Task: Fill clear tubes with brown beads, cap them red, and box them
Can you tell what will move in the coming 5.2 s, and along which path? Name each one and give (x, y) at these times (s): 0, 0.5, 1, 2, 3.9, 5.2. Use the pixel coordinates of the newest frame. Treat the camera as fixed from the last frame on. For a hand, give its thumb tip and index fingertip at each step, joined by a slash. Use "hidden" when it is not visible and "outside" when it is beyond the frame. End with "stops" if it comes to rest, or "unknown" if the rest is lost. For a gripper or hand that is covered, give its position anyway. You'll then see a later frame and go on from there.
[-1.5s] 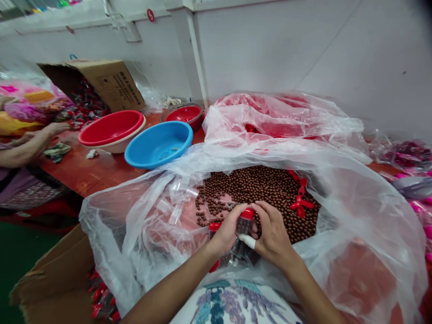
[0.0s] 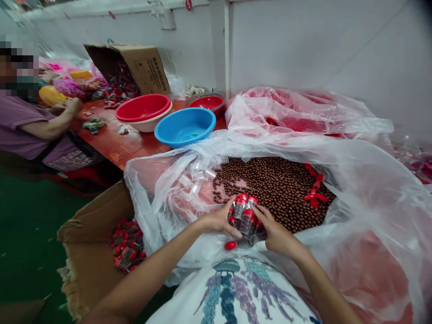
bunch of red-capped bead tubes: (244, 217) (246, 204) (134, 215) hidden hidden hidden
left hand: (241, 239)/(241, 196) (257, 226)/(250, 183) (179, 229)/(172, 188) (229, 228)/(229, 215) (151, 178)/(151, 175) (228, 190)/(230, 180)
right hand: (265, 240)/(251, 207) (257, 229)/(254, 194) (199, 225)/(182, 196) (244, 204)/(240, 193) (240, 227)/(234, 219) (308, 194)/(301, 186)

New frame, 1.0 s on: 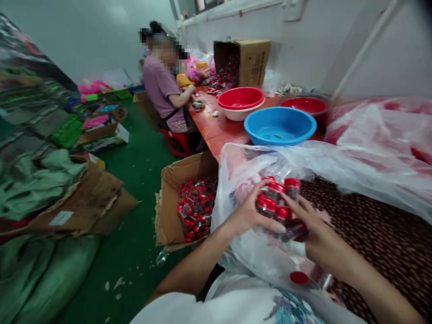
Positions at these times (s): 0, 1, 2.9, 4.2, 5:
red-capped bead tube: (300, 279) (302, 270) hidden hidden hidden
left hand: (282, 233)/(272, 184) (324, 264)/(322, 247) (251, 164)/(248, 161) (319, 213)/(320, 202) (314, 217)/(313, 218)
right hand: (286, 235)/(281, 197) (331, 241)/(327, 223) (331, 269)/(320, 252) outside outside

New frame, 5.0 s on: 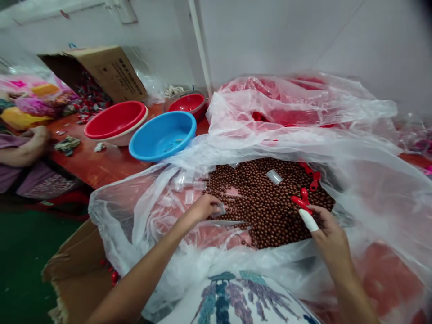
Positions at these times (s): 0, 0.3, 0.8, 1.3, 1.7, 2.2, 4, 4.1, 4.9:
clear plastic tube: (219, 210) (237, 207) (250, 209) (251, 209) (254, 215) (253, 221) (250, 225) (246, 220) (247, 226)
red plastic cap: (301, 203) (294, 216) (295, 235) (294, 234) (278, 218) (261, 213) (251, 211) (253, 208) (255, 218)
left hand: (221, 210)/(223, 208) (240, 208)/(242, 204) (251, 211)/(252, 204) (249, 214)/(251, 204) (255, 218)/(259, 207) (258, 224)/(263, 215) unknown
right hand: (306, 218)/(305, 207) (290, 226)/(294, 213) (300, 241)/(288, 229) (295, 237)/(291, 223) (282, 225)/(277, 213) (276, 223)/(262, 212) (255, 230)/(253, 207) (263, 223)/(261, 202) (270, 212)/(261, 206)

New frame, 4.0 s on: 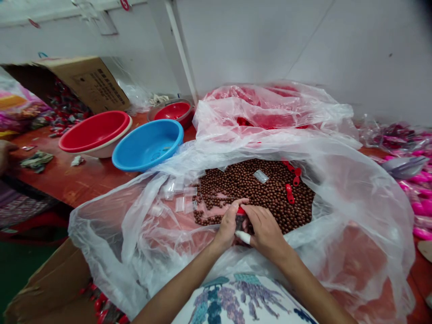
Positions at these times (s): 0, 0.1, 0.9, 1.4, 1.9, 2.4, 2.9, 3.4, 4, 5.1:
clear plastic tube: (241, 224) (238, 220) (239, 226) (242, 229) (241, 226) (245, 232) (242, 229) (244, 235) (246, 241) (246, 241)
red plastic cap: (241, 211) (243, 207) (246, 216) (244, 218) (247, 216) (246, 220) (243, 216) (245, 223) (250, 231) (250, 231)
clear plastic tube: (261, 176) (261, 176) (261, 176) (261, 176) (261, 176) (261, 176) (261, 176) (261, 176) (260, 174) (221, 211)
red plastic cap: (290, 193) (290, 193) (290, 193) (290, 193) (290, 193) (290, 193) (290, 193) (290, 193) (290, 193) (297, 213)
right hand: (246, 228)/(243, 206) (254, 220)/(250, 200) (259, 209)/(251, 205) (250, 214)/(245, 206) (261, 225)/(259, 223) (245, 235)/(245, 214) (245, 240)/(243, 212) (247, 241)/(244, 218) (277, 212)/(270, 202) (296, 218)/(294, 203)

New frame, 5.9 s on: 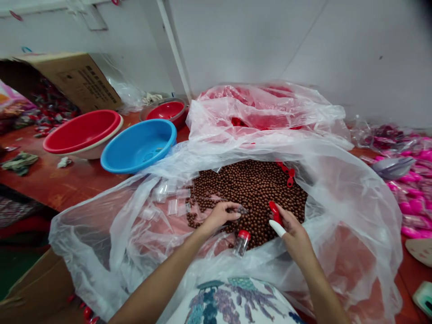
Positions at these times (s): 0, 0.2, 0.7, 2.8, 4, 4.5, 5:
clear plastic tube: (238, 212) (240, 215) (243, 218) (233, 244) stops
red plastic cap: (275, 213) (268, 211) (245, 206) (241, 237) stops
clear plastic tube: hidden hidden hidden (180, 209) (219, 211) (230, 210) (231, 208)
left hand: (241, 217)/(242, 208) (242, 216)/(242, 208) (246, 224)/(246, 212) (185, 215)/(187, 206) (221, 212)/(219, 203) (231, 211)/(227, 205) (231, 213)/(233, 203)
right hand: (274, 220)/(275, 202) (270, 219)/(267, 207) (256, 217)/(251, 203) (251, 247)/(244, 230) (293, 199)/(285, 186) (294, 200)/(284, 185) (298, 187)/(291, 173)

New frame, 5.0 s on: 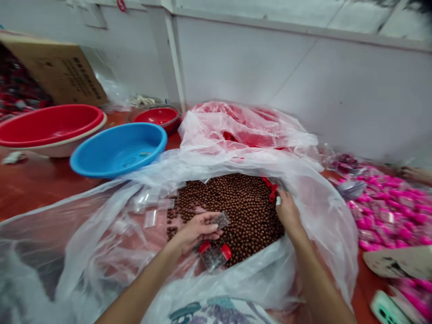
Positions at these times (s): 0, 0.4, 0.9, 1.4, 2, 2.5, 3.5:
clear plastic tube: (220, 221) (226, 222) (228, 230) (229, 233) (226, 249) (217, 273) (224, 252)
red plastic cap: (273, 193) (268, 187) (241, 214) (229, 221) (223, 235) (219, 264) (225, 239)
left hand: (220, 227)/(221, 216) (226, 230)/(225, 220) (228, 239)/(228, 225) (232, 244)/(232, 229) (213, 231)/(232, 242) (217, 262)/(229, 279) (221, 242)/(242, 259)
right hand: (283, 203)/(276, 189) (268, 195)/(266, 185) (243, 221)/(240, 205) (239, 231)/(233, 220) (233, 264)/(232, 239) (242, 304)/(225, 279) (225, 302)/(246, 246)

